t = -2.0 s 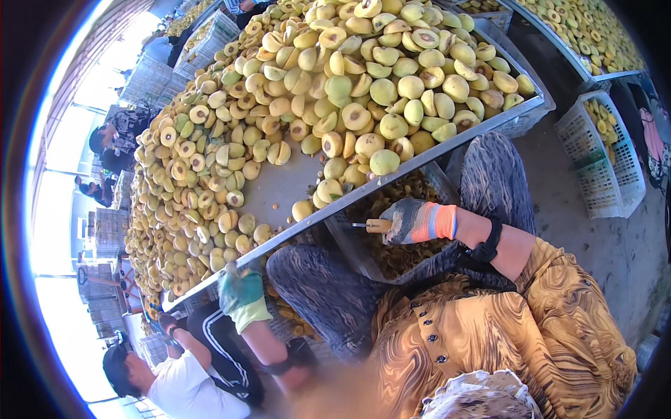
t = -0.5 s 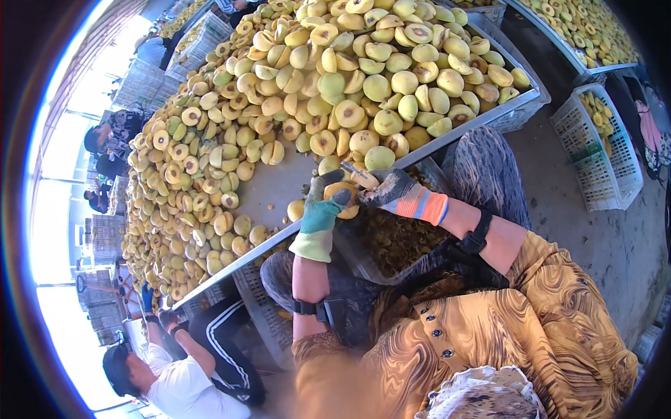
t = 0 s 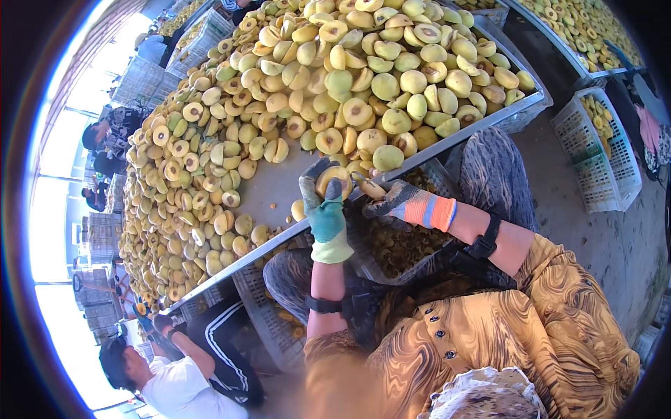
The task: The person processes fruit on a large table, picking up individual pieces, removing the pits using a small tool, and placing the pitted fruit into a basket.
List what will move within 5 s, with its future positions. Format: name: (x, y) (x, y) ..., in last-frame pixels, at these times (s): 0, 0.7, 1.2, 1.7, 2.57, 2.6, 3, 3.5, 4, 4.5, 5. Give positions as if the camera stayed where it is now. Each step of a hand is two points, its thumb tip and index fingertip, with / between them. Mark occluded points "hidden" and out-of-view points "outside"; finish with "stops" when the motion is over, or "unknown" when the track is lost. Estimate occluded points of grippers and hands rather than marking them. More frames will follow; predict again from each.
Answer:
wooden-handled pitting tool: (369, 188) (372, 188) (370, 195) (380, 197) (379, 209) (379, 210) (381, 224) (383, 251) (375, 243) (377, 253) (370, 199)
yellow peach half: (333, 183) (347, 181) (344, 188) (357, 184) (359, 195) (359, 194) (361, 211) (368, 245) (362, 236) (363, 247) hidden
left hand: (338, 173)/(327, 160) (358, 177)/(337, 162) (355, 175)/(347, 163) (366, 170)/(356, 160) (364, 180)/(362, 176) (365, 182)/(363, 178) (370, 201)/(368, 190) (371, 228)/(376, 221) (357, 212)/(369, 212) (356, 225)/(371, 221) (245, 271)/(223, 264)
right hand: (368, 210)/(358, 182) (368, 206)/(360, 187) (366, 213)/(359, 197) (378, 216)/(371, 208) (383, 226)/(391, 224) (385, 229)/(393, 229) (391, 245)/(396, 248) (397, 260)/(412, 256) (386, 261)/(389, 263) (400, 260)/(406, 265) (366, 217)/(366, 214)

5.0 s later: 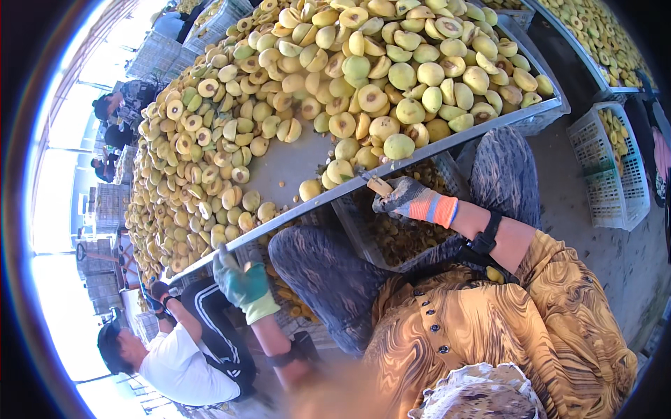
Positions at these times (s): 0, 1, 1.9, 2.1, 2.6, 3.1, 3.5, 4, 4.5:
wooden-handled pitting tool: (377, 185) (373, 180) (371, 223) (390, 203) (379, 175) (381, 174) (380, 172) (376, 178) (380, 171)
yellow peach half: (339, 171) (338, 176) (338, 198) hidden hidden hidden hidden hidden hidden
yellow peach half: hidden (352, 148) (352, 148) (352, 148) (346, 149) (341, 149) (325, 139) (364, 172) (367, 164)
left hand: (248, 246)/(227, 238) (319, 158)/(340, 151) (325, 183)/(328, 175) (265, 217)/(241, 216) (352, 146)/(335, 138) (340, 159)/(326, 141) (315, 142)/(321, 129) (337, 152)/(356, 154) (346, 147)/(359, 149)
right hand: (373, 203)/(373, 201) (370, 198)/(364, 184) (391, 239)/(392, 246) (394, 220)/(396, 216) (379, 194)/(374, 175) (380, 192)/(375, 178) (379, 185)/(373, 175) (377, 194)/(373, 177) (382, 182)/(380, 169)

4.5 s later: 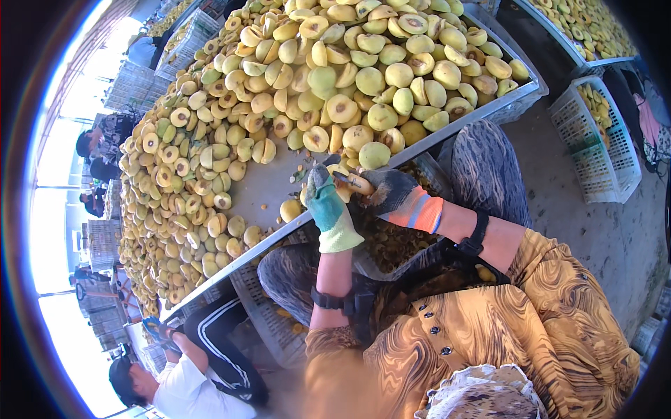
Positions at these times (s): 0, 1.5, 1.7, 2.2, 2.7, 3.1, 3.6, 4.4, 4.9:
wooden-handled pitting tool: (358, 183) (355, 196) (377, 148) (338, 207) (357, 102) (345, 55) (320, 104) (337, 126) (323, 157)
yellow peach half: (339, 182) (349, 219) hidden hidden hidden hidden hidden hidden hidden
yellow peach half: hidden hidden (370, 162) (323, 223) hidden hidden hidden hidden hidden
yellow peach half: hidden hidden hidden hidden hidden hidden hidden (325, 147) (304, 176)
left hand: (319, 164)/(333, 164) (326, 203)/(322, 188) (362, 222)/(349, 196) (333, 219)/(315, 193) (244, 204)/(228, 190) (269, 53)/(250, 51) (279, 96)/(274, 102) (335, 158)/(301, 121) (267, 166)/(297, 146)
right hand: (361, 195)/(358, 182) (356, 216)/(347, 191) (377, 169)/(378, 154) (340, 220)/(328, 202) (353, 120)/(351, 106) (353, 63)/(346, 44) (335, 105)/(325, 79) (325, 135)/(335, 147) (315, 175)/(312, 166)

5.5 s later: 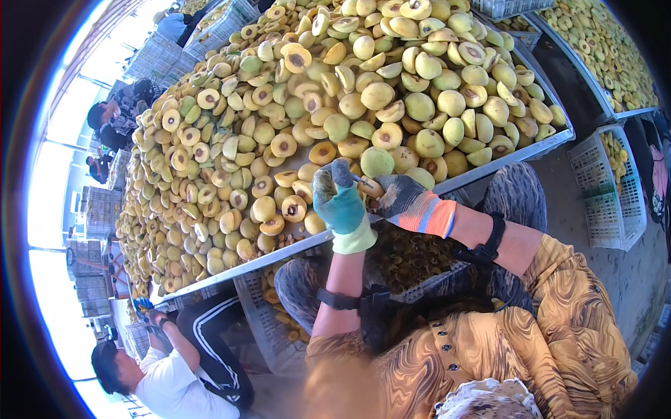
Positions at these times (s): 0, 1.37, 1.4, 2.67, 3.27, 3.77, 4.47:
wooden-handled pitting tool: (368, 186) (371, 191) (375, 191) (414, 277) (387, 244) (387, 239) (384, 198)
yellow peach half: (344, 185) (350, 182) (350, 179) (392, 279) hidden hidden hidden
yellow peach half: (294, 208) (294, 208) (294, 208) (294, 208) (294, 208) (307, 188) (366, 203)
left hand: (336, 162)/(345, 163) (345, 157)/(351, 152) (350, 162)/(355, 154) (398, 249)/(403, 242) (275, 221)/(263, 214) (302, 203)/(297, 188) (340, 181)/(351, 175)
right hand: (371, 204)/(375, 192) (373, 212)/(389, 220) (375, 211)/(388, 220) (428, 277)/(421, 282) (392, 260)/(400, 258) (399, 259)/(406, 253) (383, 222)/(383, 207)

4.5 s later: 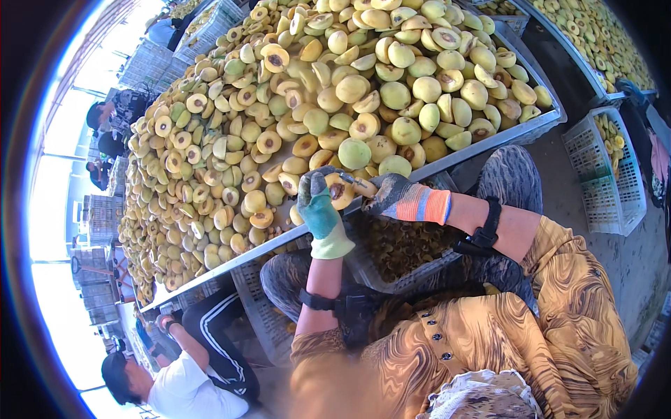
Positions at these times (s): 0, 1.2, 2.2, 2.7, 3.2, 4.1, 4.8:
wooden-handled pitting tool: (363, 188) (370, 194) (365, 210) (374, 215) (378, 210) (385, 232) (371, 225)
yellow peach half: (338, 192) (339, 189) (340, 203) (353, 212) (335, 198) (352, 217) hidden
left hand: (316, 173)/(328, 166) (344, 172)/(348, 161) (347, 182)/(353, 180) (363, 187)/(373, 191) (311, 174)/(337, 166) (357, 187)/(368, 190) (252, 248)/(239, 252)
right hand: (363, 210)/(362, 196) (383, 207)/(384, 215) (374, 225)/(382, 234) (382, 219)/(388, 246) (382, 225)/(370, 226) (401, 244)/(392, 239) (387, 232)/(387, 223)

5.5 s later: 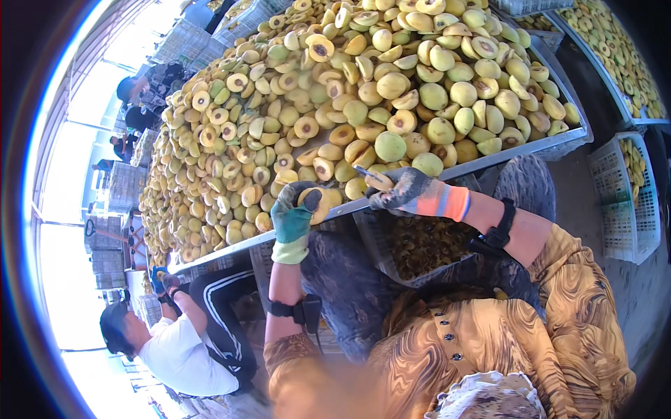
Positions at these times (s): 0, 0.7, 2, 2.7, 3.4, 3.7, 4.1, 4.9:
wooden-handled pitting tool: (377, 181) (371, 191) (389, 236) (390, 225) (371, 187) (362, 192) (364, 194) (366, 184)
yellow peach half: (313, 204) (344, 193) (336, 205) hidden hidden hidden hidden hidden
yellow peach half: (324, 169) (324, 169) (324, 169) (324, 169) (323, 175) (335, 192) (335, 187) (345, 184)
left hand: (318, 190)/(311, 183) (321, 178)/(338, 170) (339, 176)/(364, 179) (303, 184)/(291, 172) (324, 162)/(324, 165) (322, 169)/(329, 168) (330, 168)/(339, 173) (318, 166)/(336, 162)
right hand: (374, 198)/(370, 195) (368, 208)/(369, 196) (389, 243)/(393, 240) (396, 240)/(408, 235) (367, 208)/(370, 204) (360, 211)/(355, 205) (366, 216)/(365, 204) (364, 210)/(367, 197)

